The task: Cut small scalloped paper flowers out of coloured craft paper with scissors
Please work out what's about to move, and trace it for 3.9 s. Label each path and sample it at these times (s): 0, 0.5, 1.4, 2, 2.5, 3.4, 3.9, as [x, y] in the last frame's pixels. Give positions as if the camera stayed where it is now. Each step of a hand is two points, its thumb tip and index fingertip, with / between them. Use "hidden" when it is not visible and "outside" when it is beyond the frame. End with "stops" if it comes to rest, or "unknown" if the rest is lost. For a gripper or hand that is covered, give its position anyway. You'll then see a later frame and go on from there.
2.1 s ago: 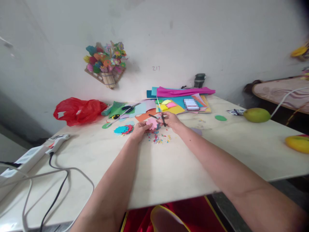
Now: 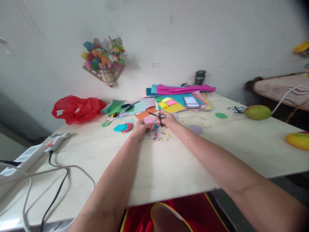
pink scalloped paper flower: [150, 120] [146, 119] [140, 118] [141, 118] [141, 118] [142, 117] [147, 119]
left hand: [155, 124]/[152, 125] [152, 121]/[150, 122] [146, 118]/[145, 119] [146, 118]/[146, 117] [147, 118]/[146, 117] [147, 118]/[148, 117] [153, 120]/[152, 118]
right hand: [156, 122]/[156, 115] [154, 119]/[156, 117] [155, 129]/[156, 122] [154, 128]/[156, 120] [154, 128]/[155, 120] [153, 127]/[155, 124] [154, 119]/[157, 113]

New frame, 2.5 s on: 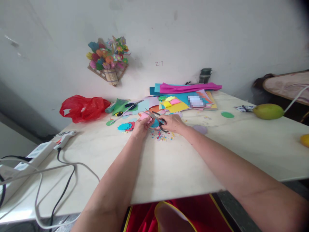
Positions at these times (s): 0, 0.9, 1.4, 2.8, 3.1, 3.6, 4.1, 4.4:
pink scalloped paper flower: [145, 117] [145, 116] [151, 118] stops
black-handled scissors: [159, 119] [159, 119] [163, 113] stops
left hand: [150, 117]/[149, 116] [150, 117]/[151, 116] [157, 119]/[156, 117] [159, 122]/[157, 120] [159, 121]/[157, 120] [158, 120]/[157, 120] stops
right hand: [158, 127]/[159, 119] [156, 126]/[158, 123] [157, 118]/[161, 112] stops

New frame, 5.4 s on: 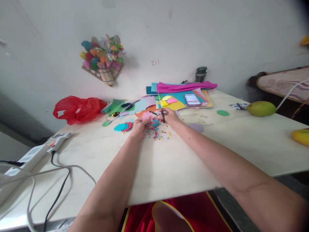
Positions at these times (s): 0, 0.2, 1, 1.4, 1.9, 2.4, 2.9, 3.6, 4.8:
black-handled scissors: [161, 111] [161, 110] [160, 113] [158, 116] [158, 119] stops
right hand: [156, 117]/[159, 111] [155, 115]/[159, 111] [155, 118]/[157, 113] [156, 118]/[160, 122] [156, 124]/[159, 125] [159, 126]/[161, 128] [159, 126]/[161, 128] stops

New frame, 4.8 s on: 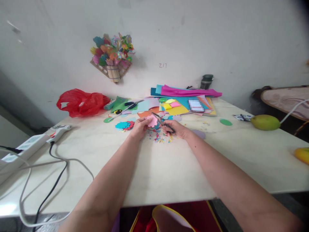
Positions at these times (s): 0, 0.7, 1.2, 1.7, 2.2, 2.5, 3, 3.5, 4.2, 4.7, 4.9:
pink scalloped paper flower: [152, 121] [154, 121] [156, 122] [156, 121] [158, 123] [160, 128] [157, 125] [152, 117] stops
black-handled scissors: [163, 122] [163, 122] [163, 122] [163, 123] [166, 118] [167, 117] [166, 117] [166, 120] stops
left hand: [152, 119]/[150, 121] [153, 120]/[150, 122] [154, 121]/[151, 122] [155, 121]/[152, 122] [155, 123]/[152, 123] [158, 127]/[156, 127] [159, 125]/[156, 126] [156, 119]/[154, 118] stops
right hand: [161, 129]/[162, 128] [160, 129]/[161, 127] [159, 128]/[162, 127] [158, 130]/[161, 127] [161, 124]/[163, 120] [163, 122]/[164, 117] [161, 123]/[163, 117] [161, 124]/[164, 125] [161, 126]/[165, 129] [160, 124]/[164, 128] [159, 124]/[163, 128]

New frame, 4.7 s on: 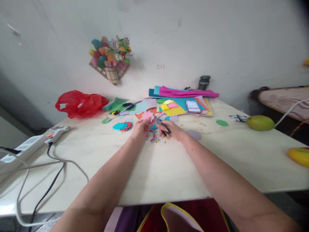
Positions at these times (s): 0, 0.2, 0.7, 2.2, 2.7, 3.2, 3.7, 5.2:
pink scalloped paper flower: [148, 117] [148, 117] [148, 117] [149, 117] [148, 118] [148, 118] [148, 117] [154, 121]
left hand: [151, 118]/[150, 117] [151, 118]/[150, 117] [151, 118]/[150, 117] [151, 119]/[150, 118] [151, 119]/[150, 118] [151, 119]/[150, 118] [151, 119]/[149, 118] [157, 124]/[156, 122]
right hand: [156, 125]/[160, 129] [155, 125]/[159, 128] [154, 125]/[158, 128] [154, 126]/[158, 127] [155, 127]/[159, 128] [155, 126]/[158, 128] [155, 129]/[158, 128] [158, 124]/[161, 119]

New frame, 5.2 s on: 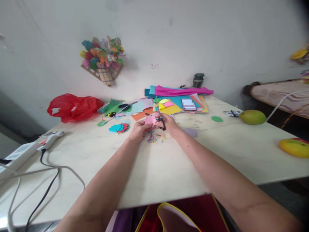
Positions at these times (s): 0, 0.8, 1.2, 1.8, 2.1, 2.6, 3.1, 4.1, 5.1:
pink scalloped paper flower: [150, 121] [146, 117] [145, 116] [145, 116] [145, 116] [145, 117] [145, 117] [149, 119] [146, 118]
left hand: [153, 124]/[152, 122] [149, 119]/[147, 120] [148, 118]/[145, 118] [149, 118]/[147, 118] [149, 118]/[147, 118] [149, 118]/[147, 118] [149, 118]/[147, 117] [151, 121]/[149, 122] [149, 118]/[148, 118]
right hand: [154, 124]/[157, 118] [153, 124]/[156, 127] stops

